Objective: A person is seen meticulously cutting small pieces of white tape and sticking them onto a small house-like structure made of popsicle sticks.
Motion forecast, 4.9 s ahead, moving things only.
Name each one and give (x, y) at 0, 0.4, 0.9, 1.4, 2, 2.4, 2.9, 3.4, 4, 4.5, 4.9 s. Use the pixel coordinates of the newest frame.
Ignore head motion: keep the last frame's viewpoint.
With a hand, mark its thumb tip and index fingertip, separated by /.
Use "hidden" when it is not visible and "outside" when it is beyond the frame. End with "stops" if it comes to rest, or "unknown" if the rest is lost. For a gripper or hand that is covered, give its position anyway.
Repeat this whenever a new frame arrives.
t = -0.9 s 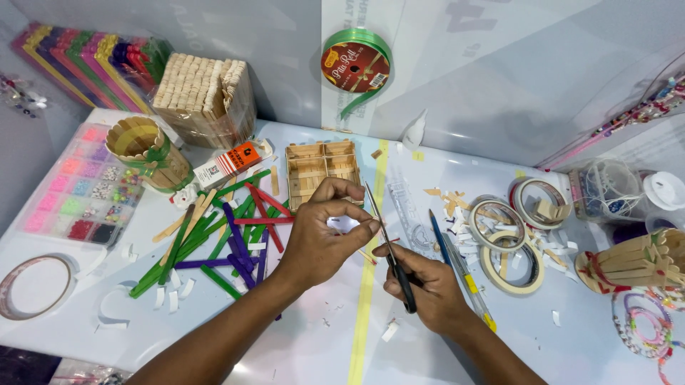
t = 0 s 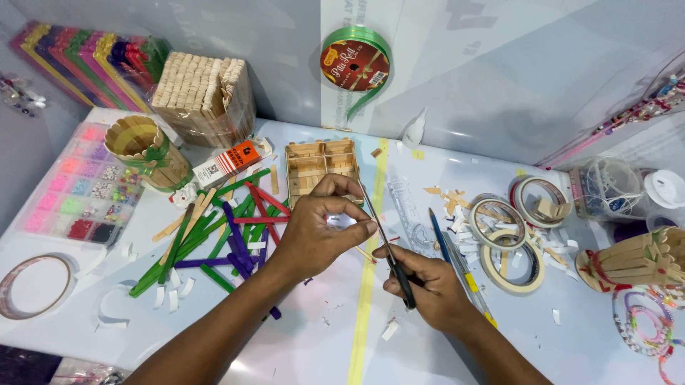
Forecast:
black-handled scissors: (389, 249) (404, 242) (430, 217) (421, 201) (436, 199) (437, 212) (386, 240) (385, 236) (384, 234) (387, 229) (397, 221)
small red piece with white tape: (377, 222) (381, 220) (384, 217) (388, 232) (389, 219) (388, 225) (374, 207) (379, 212) (378, 211) (360, 197) hidden
left hand: (376, 225)/(371, 225) (379, 221)/(377, 220) (381, 224)/(382, 217) (385, 238)/(383, 234) (389, 228)/(386, 219) (385, 225)/(387, 225) (368, 209)/(370, 206) (375, 213)/(376, 213) (374, 215)/(375, 214) (354, 203)/(357, 199) (378, 217)/(380, 215)
right hand: (386, 283)/(377, 252) (403, 275)/(388, 245) (405, 245)/(415, 224) (390, 232)/(402, 210) (396, 221)/(414, 205) (400, 233)/(416, 218) (376, 267)/(368, 252) (375, 264)/(367, 248) (372, 262)/(367, 248) (369, 258)/(377, 232) (403, 245)/(407, 205)

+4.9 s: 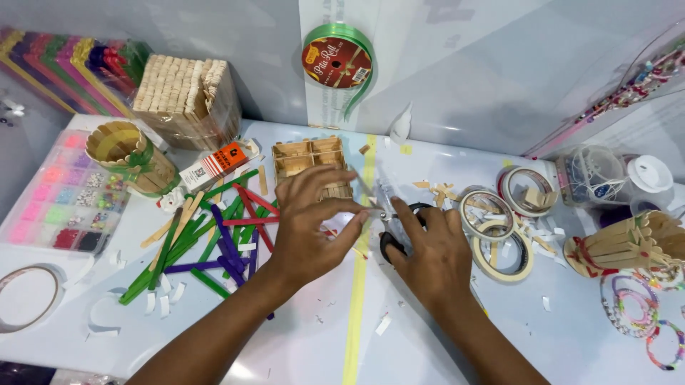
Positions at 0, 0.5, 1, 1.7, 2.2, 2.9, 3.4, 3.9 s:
black-handled scissors: (385, 216) (385, 217) (387, 217) (392, 212) (396, 214) (381, 228) (375, 227) (374, 226)
small red piece with white tape: hidden hidden hidden hidden (387, 235) (366, 205) stops
left hand: (365, 213)/(366, 211) (375, 225)/(374, 225) (374, 227)/(375, 228) (378, 231)/(377, 233) (380, 232)/(378, 233) (362, 210)/(365, 208) stops
right hand: (393, 240)/(395, 200) (392, 242)/(393, 202) (392, 242)/(396, 203) (399, 241)/(408, 200) (402, 246)/(414, 205) (370, 255)/(362, 232) (366, 254)/(356, 233) (366, 254)/(357, 234)

